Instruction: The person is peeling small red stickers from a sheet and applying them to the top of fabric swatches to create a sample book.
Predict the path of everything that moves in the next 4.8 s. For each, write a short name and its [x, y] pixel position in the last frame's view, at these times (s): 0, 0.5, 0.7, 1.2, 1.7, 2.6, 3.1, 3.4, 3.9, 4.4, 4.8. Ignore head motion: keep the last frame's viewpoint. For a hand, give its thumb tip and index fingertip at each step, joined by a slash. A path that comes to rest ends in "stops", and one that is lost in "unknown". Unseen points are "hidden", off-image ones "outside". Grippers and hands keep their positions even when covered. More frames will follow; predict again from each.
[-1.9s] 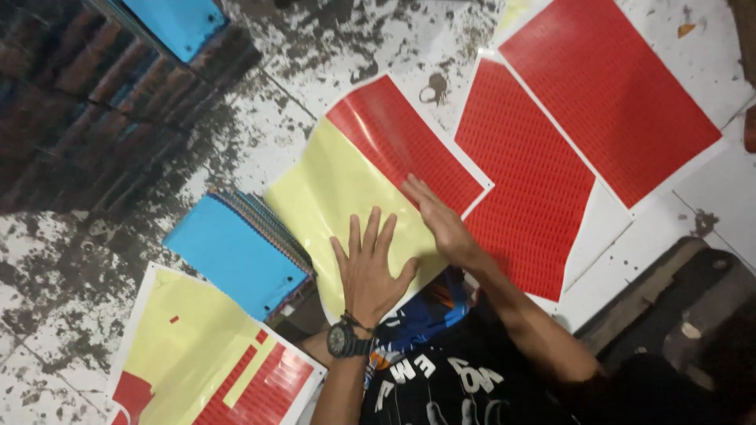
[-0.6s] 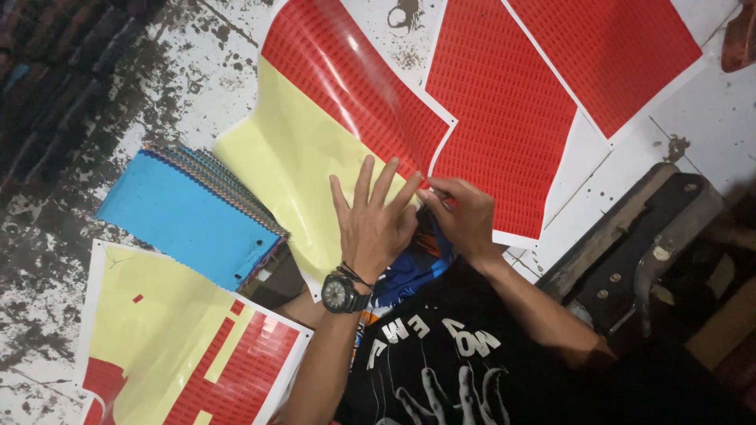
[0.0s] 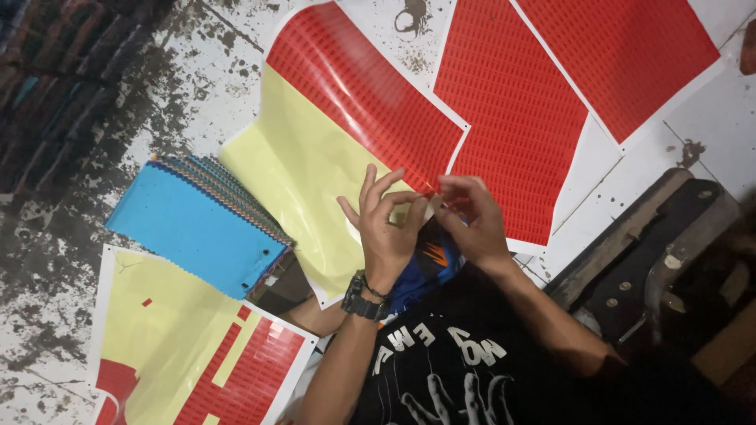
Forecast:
left hand: [427, 198]/[421, 199] [428, 206]/[428, 181] [432, 208]/[409, 170] [427, 209]/[404, 172] [431, 211]/[391, 168] [413, 204]/[395, 165] [417, 201]/[391, 169] [411, 190]/[374, 160] [411, 191]/[366, 158] [405, 191]/[374, 154] [384, 187]/[343, 159]
right hand: [431, 210]/[437, 178] [426, 203]/[435, 194] [426, 212]/[430, 195] [421, 203]/[428, 185] [426, 213]/[429, 197] [411, 195]/[419, 183] [410, 202]/[417, 190] [420, 202]/[424, 171] [417, 207]/[418, 185] [412, 188]/[421, 170] [412, 201]/[418, 190]

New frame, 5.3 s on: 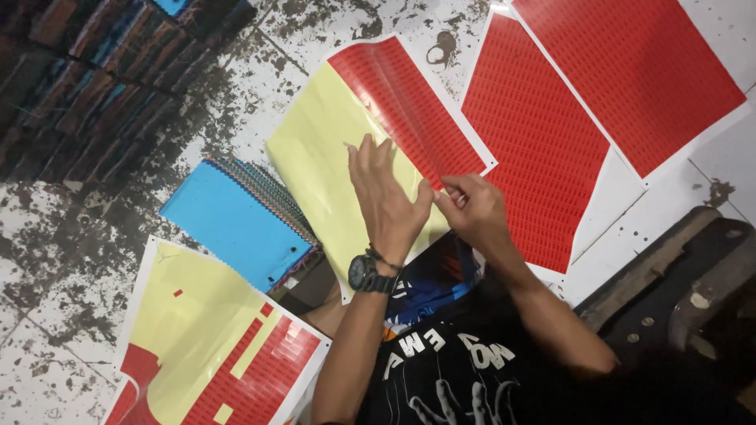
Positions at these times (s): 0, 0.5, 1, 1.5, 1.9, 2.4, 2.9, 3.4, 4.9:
blue fabric swatch book: [240, 224] [240, 224] [240, 224] [240, 224] [240, 224] [256, 248] [260, 243] stops
small red sticker: hidden hidden hidden [178, 287] [169, 283] [176, 243] [185, 235] hidden hidden
left hand: [426, 182]/[389, 142] [367, 161]/[344, 138] [284, 183]/[316, 165] [116, 309]/[171, 290] [107, 323]/[152, 283] [186, 269]/[176, 261] [190, 264]/[175, 258] [196, 264]/[177, 243] [184, 256]/[175, 248]
right hand: [433, 196]/[444, 183] [415, 224]/[419, 214] [363, 186]/[359, 165] [205, 269]/[202, 265] [191, 271]/[193, 267] [184, 238]/[189, 236] [193, 229]/[199, 228] [198, 219]/[180, 216] [188, 232]/[194, 228]

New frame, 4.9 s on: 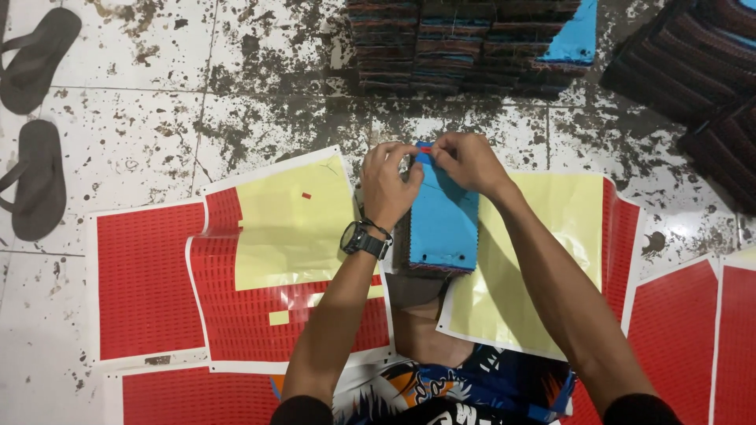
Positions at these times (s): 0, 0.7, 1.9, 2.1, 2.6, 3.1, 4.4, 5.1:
left hand: [418, 166]/[418, 154] [410, 166]/[416, 142] [419, 167]/[420, 163] [415, 169]/[421, 157] [414, 175]/[425, 156] [395, 153]/[392, 121] [417, 171]/[423, 156] [399, 159]/[402, 140]
right hand: [435, 155]/[434, 156] [446, 154]/[445, 153] [437, 156]/[435, 157] [435, 156]/[434, 157] [449, 156]/[446, 148] [445, 189]/[445, 182] [435, 162]/[440, 154] [441, 145]/[447, 155]

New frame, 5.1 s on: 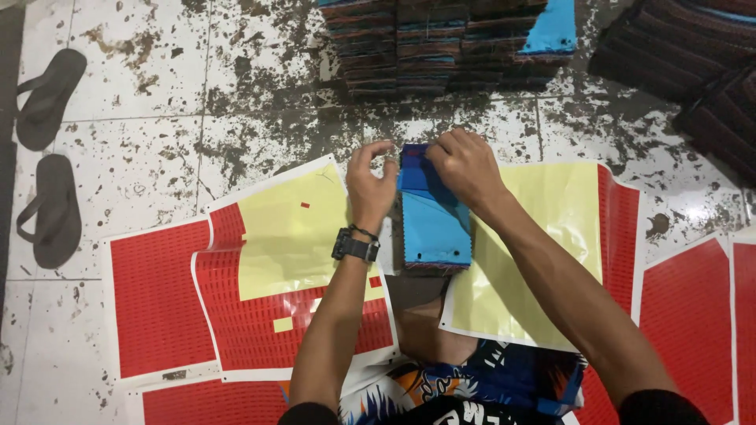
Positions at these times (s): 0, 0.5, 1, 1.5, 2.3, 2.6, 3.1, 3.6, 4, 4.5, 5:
small red sticker: hidden [388, 182] [395, 182] [411, 158] [410, 154] [408, 153] hidden hidden hidden hidden hidden
small red sticker: hidden hidden hidden hidden hidden hidden hidden [373, 196] [389, 194] [408, 155] [411, 154]
left hand: [390, 163]/[391, 145] [391, 135]/[397, 120] [400, 135]/[402, 121] [396, 162]/[399, 158] [401, 173]/[406, 159] [398, 169]/[399, 153] [384, 159]/[382, 149] [367, 132]/[385, 116] [379, 129]/[396, 115] [397, 169]/[399, 164] [398, 167]/[398, 161]
right hand: [430, 146]/[437, 155] [411, 188]/[406, 183] [406, 190]/[403, 186] [421, 167]/[421, 167] [426, 156]/[428, 143] [423, 151]/[427, 150] [426, 149]/[432, 155] [410, 202]/[404, 186] [400, 194]/[398, 193] [420, 158]/[419, 159] [419, 156]/[425, 158]

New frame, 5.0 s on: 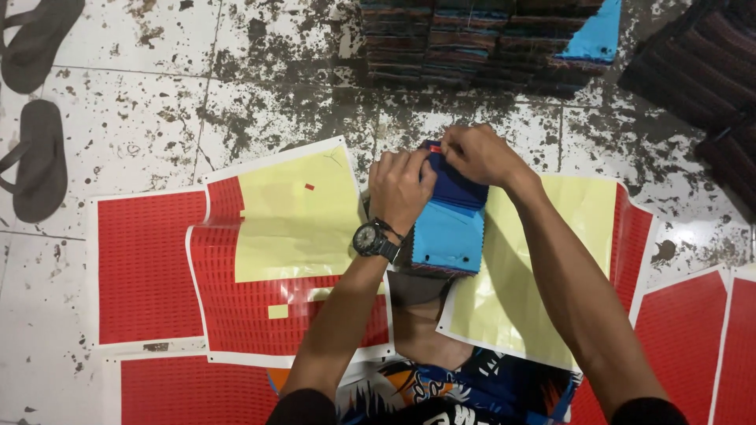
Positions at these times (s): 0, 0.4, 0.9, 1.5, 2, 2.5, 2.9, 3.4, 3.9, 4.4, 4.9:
yellow and red sticker sheet: [553, 269] [553, 269] [553, 269] [553, 269] [553, 269] [553, 269] [553, 269] [553, 269] [574, 244] [573, 238] [576, 245]
blue fabric swatch book: [449, 210] [448, 211] [446, 206] [442, 207] [440, 209] [447, 215] [433, 207] [412, 173] stops
left hand: [424, 162]/[425, 156] [422, 165]/[429, 153] [408, 155]/[413, 140] [414, 151]/[426, 162] [406, 148]/[421, 163] [419, 172]/[428, 162] [418, 177]/[426, 160] [532, 224]/[548, 215] [586, 329]/[615, 301] [590, 323]/[610, 300] [602, 316]/[601, 311]
right hand: [445, 152]/[450, 154] [443, 153]/[448, 145] [445, 153]/[453, 160] [455, 193]/[443, 157] [453, 188]/[456, 168] [451, 291]/[445, 281] [428, 296]/[432, 274] [583, 279]/[587, 260] [582, 322]/[602, 316] [581, 314]/[589, 314] [581, 311]/[602, 309]

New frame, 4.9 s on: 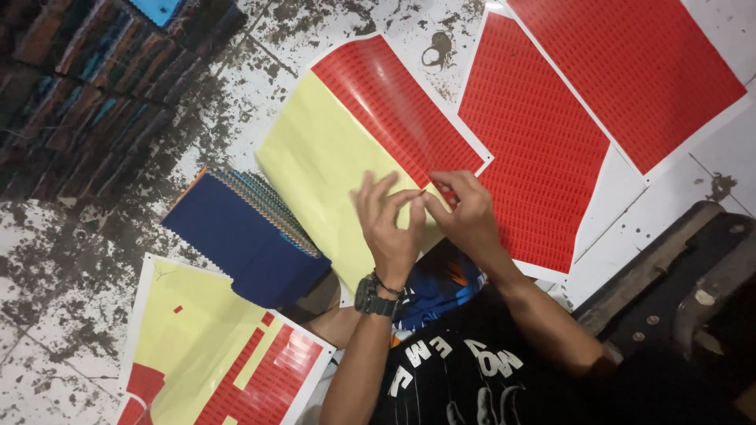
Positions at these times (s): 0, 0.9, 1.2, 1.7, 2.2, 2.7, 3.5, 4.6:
left hand: [421, 196]/[419, 190] [413, 194]/[389, 163] [409, 192]/[401, 149] [408, 188]/[357, 155] [399, 170]/[352, 119] [395, 175]/[339, 136] [367, 148]/[330, 123] [323, 157]/[312, 134]
right hand: [423, 196]/[434, 176] [414, 190]/[425, 172] [417, 188]/[421, 181] [417, 202]/[422, 169] [406, 190]/[411, 180] [416, 184]/[419, 162] [393, 206]/[402, 189] [363, 221]/[371, 207]

